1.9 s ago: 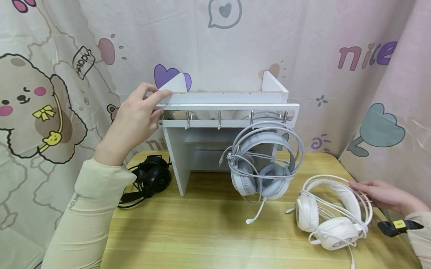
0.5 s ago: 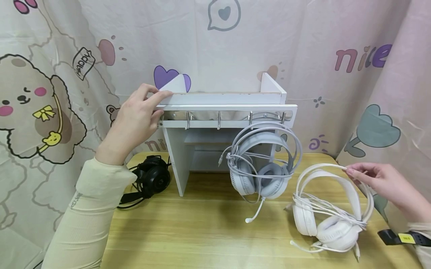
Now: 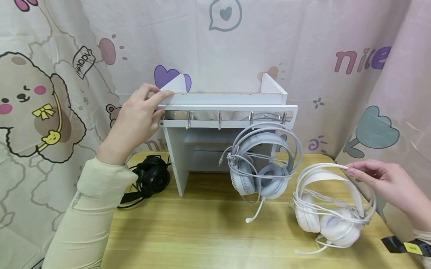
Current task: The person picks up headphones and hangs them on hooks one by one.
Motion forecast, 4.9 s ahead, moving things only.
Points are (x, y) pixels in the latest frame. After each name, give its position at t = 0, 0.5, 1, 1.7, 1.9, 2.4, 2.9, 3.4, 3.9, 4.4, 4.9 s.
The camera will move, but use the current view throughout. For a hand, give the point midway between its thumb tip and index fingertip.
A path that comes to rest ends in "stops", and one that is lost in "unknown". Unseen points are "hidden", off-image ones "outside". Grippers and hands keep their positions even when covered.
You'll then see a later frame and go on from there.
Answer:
white headset: (333, 208) (336, 202) (341, 198) (344, 196) (344, 195) (340, 189) (336, 189) (323, 190) (308, 193) (287, 193) (270, 193)
right hand: (348, 172) (354, 167) (362, 163) (372, 153) (373, 150) (368, 137) (360, 134) (344, 134) (323, 135) (299, 136) (275, 140)

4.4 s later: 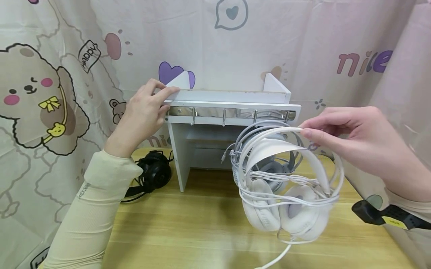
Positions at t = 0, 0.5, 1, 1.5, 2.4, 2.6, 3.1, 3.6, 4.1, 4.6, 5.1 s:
white headset: (290, 188) (273, 188) (259, 187) (237, 183) (211, 175) (209, 172) (207, 165) stops
right hand: (303, 134) (279, 137) (266, 136) (239, 136) (209, 132) (208, 129) (206, 122) stops

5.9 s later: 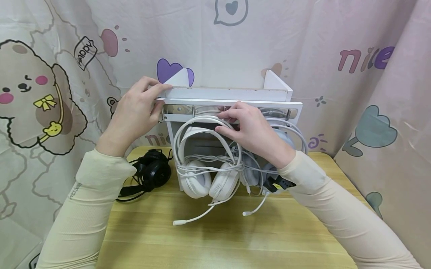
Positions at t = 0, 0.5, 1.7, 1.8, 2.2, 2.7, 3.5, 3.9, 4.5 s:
left hand: (161, 93) (161, 95) (179, 120) (178, 121) (175, 126) (169, 132) (157, 141) (153, 147) (144, 156)
right hand: (213, 123) (217, 125) (225, 132) (226, 134) (237, 137) (248, 140) (267, 141) (276, 138) (289, 126)

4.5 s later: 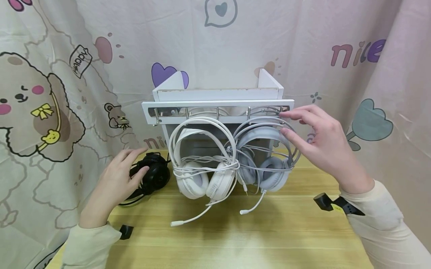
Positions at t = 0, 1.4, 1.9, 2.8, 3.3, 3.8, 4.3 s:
left hand: (140, 159) (131, 174) (129, 173) (120, 176) (108, 182) (108, 188) (107, 193)
right hand: (280, 124) (278, 92) (272, 96) stops

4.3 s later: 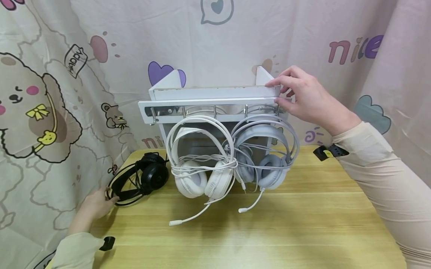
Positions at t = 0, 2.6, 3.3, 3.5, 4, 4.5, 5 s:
black headset: (140, 179) (126, 185) (127, 186) (127, 185) (131, 182) (131, 177) (130, 173)
left hand: (105, 194) (79, 188) (81, 169) (85, 167) (94, 159) (97, 151) (99, 143)

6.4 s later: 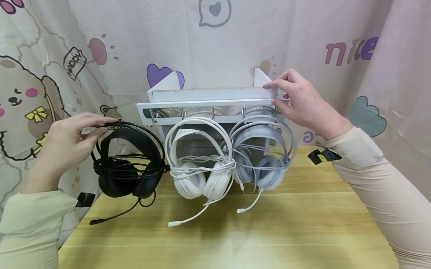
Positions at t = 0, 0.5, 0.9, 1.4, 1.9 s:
black headset: (129, 162) (131, 155) (133, 155) (139, 157) hidden
left hand: (102, 124) (102, 115) (108, 114) (112, 120) unknown

